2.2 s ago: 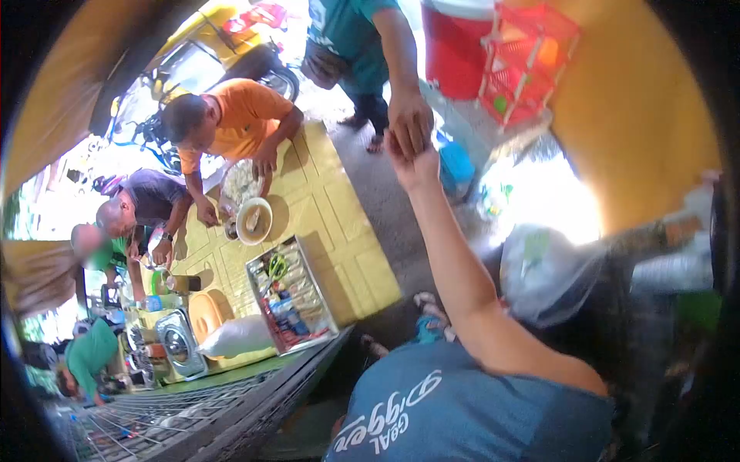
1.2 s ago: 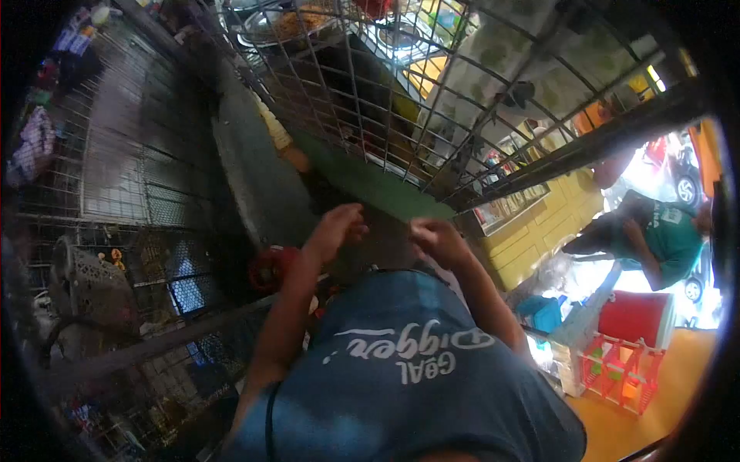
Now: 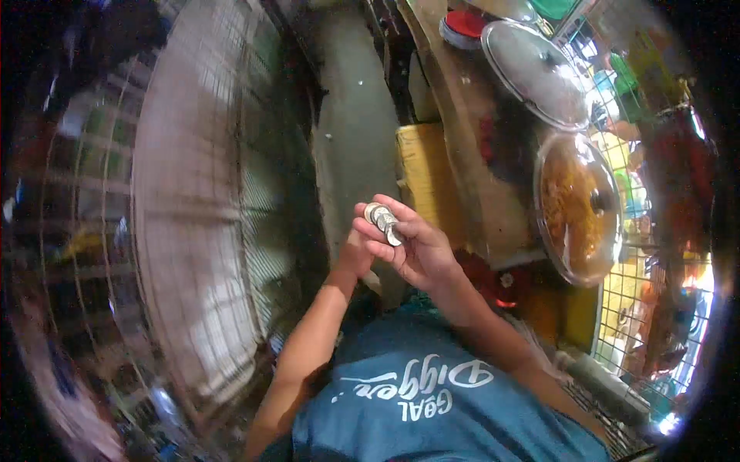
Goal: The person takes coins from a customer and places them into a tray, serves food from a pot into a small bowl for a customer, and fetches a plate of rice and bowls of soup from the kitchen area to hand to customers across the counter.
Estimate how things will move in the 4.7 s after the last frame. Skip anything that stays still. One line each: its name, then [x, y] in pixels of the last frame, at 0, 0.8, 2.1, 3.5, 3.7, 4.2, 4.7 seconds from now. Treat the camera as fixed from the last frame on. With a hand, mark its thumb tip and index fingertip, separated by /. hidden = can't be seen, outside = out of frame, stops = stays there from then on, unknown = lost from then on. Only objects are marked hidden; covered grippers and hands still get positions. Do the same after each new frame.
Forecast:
handful of coins: [384, 223] [395, 2] hidden hidden hidden hidden hidden
left hand: [371, 216]/[388, 213] [369, 52]/[368, 57] outside outside outside outside outside
right hand: [403, 218]/[378, 195] outside outside outside outside outside outside

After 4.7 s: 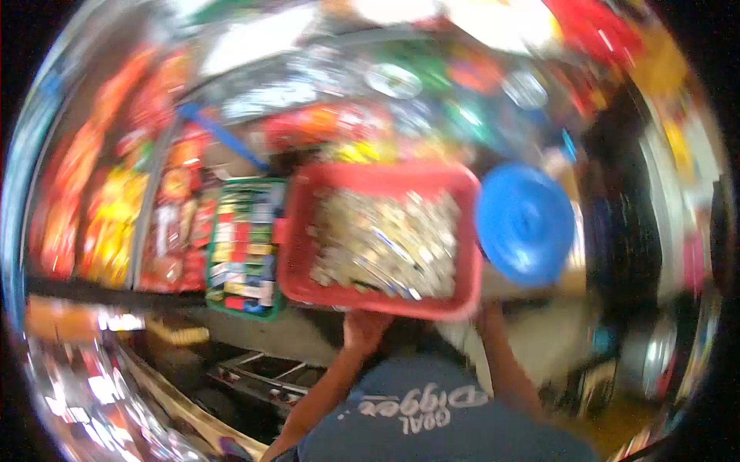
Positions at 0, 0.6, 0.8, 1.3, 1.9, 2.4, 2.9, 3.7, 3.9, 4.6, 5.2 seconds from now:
small wrapped candy: hidden hidden hidden hidden hidden [107, 362] [99, 407] [110, 431] [112, 432] [120, 442] [121, 446]
left hand: [373, 310]/[375, 304] [298, 331]/[306, 331] [269, 334]/[279, 333] [235, 377]/[244, 371] [169, 383]/[172, 378] [152, 390]/[150, 392] [159, 400]/[163, 407] [170, 404]/[176, 415] stops
right hand: [486, 300]/[481, 302] [259, 151]/[251, 141] [230, 133]/[220, 124] [257, 172]/[254, 151] [177, 286]/[177, 276] [105, 360]/[104, 359] [96, 405]/[96, 406] [108, 430]/[108, 432] [109, 432]/[109, 432] [118, 441]/[117, 441] [117, 440]/[116, 438]

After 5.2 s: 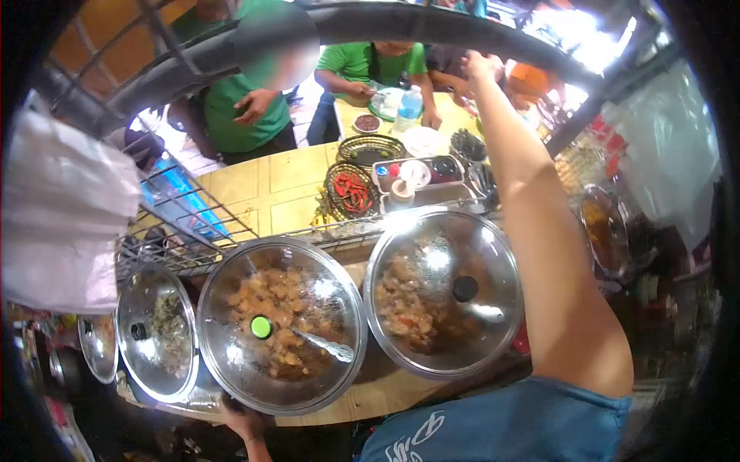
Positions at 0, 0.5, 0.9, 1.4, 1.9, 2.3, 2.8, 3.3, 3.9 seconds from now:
left hand: [240, 396]/[228, 388] [241, 393]/[228, 388] [240, 393]/[227, 386] [243, 397]/[230, 388] [250, 421]/[249, 410] [252, 427]/[250, 418] [239, 436]/[232, 427] [120, 432]/[117, 418] unknown
right hand: [470, 51]/[474, 53] [458, 40]/[461, 43] [451, 45]/[454, 46] [430, 70]/[423, 70] [304, 435]/[305, 427] [374, 458]/[372, 450] [437, 300]/[463, 277] [260, 432]/[281, 416] [94, 425]/[93, 408]

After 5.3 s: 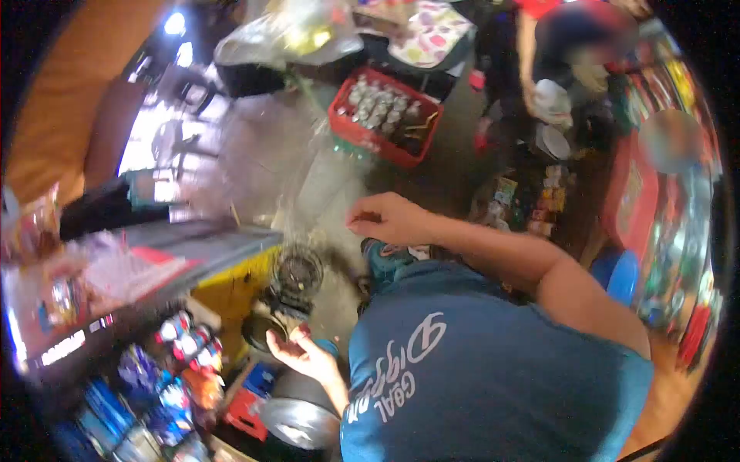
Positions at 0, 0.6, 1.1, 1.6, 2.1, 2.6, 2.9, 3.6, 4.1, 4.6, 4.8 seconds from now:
left hand: [295, 333]/[267, 331] [344, 150]/[347, 136] [441, 125]/[447, 126] [559, 35]/[562, 27] outside outside outside outside outside outside outside
right hand: [357, 230]/[353, 227] [412, 171]/[409, 167] [422, 217]/[428, 213] [527, 214]/[526, 209] [581, 69]/[579, 69] outside outside outside stops

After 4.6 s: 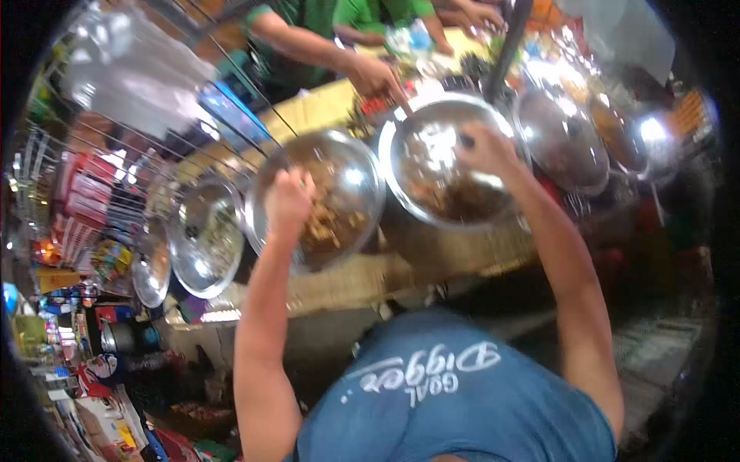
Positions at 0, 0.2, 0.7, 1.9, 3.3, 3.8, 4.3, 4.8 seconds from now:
glass pot lid with black knob: [453, 159] [453, 166] [261, 221] [298, 200] stops
small red and black bowl: [545, 205] [545, 205] [545, 205] [548, 201] [612, 231] [404, 304] [402, 308] [414, 289]
metal serving spoon: hidden hidden [492, 182] [492, 182] [492, 182] [487, 180] [481, 182] [443, 138]
left hand: [313, 180]/[300, 178] [287, 195]/[265, 186] [210, 294]/[194, 283] unknown
right hand: [458, 148]/[463, 133] [461, 146]/[466, 139] [243, 208]/[249, 192] [559, 223]/[557, 211] [609, 253]/[604, 251] [502, 188]/[503, 183] [501, 187]/[499, 169] [487, 126]/[485, 123]

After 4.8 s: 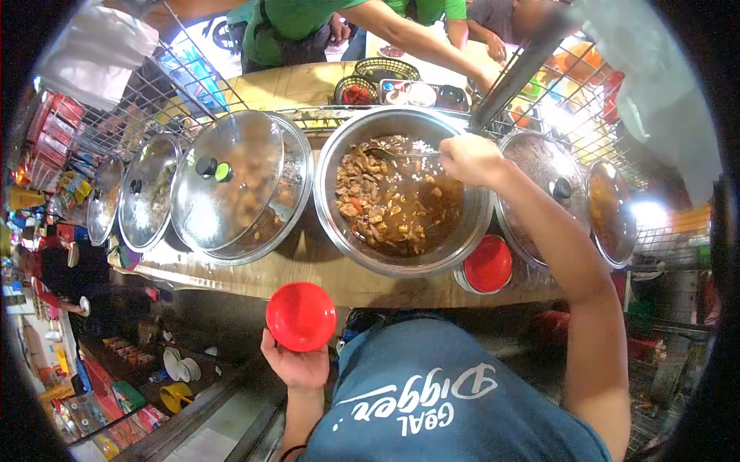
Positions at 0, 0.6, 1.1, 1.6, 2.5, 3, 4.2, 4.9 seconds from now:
small red and black bowl: [301, 316] [299, 293] [306, 292] [299, 294] [307, 289] [298, 272] [289, 245] [350, 196]
metal serving spoon: [407, 155] [401, 182] [429, 130] [419, 181] [446, 225] [448, 167] [427, 217] [447, 186]
left hand: [260, 330]/[282, 301] [255, 312]/[279, 281] [260, 313]/[285, 279] [258, 317]/[279, 284] [261, 311]/[290, 277] [253, 294]/[278, 268] [256, 264]/[272, 243] [314, 206]/[330, 195]
right hand: [453, 161]/[453, 156] [445, 173]/[437, 161] [475, 130]/[474, 123] [456, 155]/[455, 148] [502, 225]/[508, 223] [489, 182]/[485, 175] [449, 218]/[444, 210] [495, 195]/[488, 186]

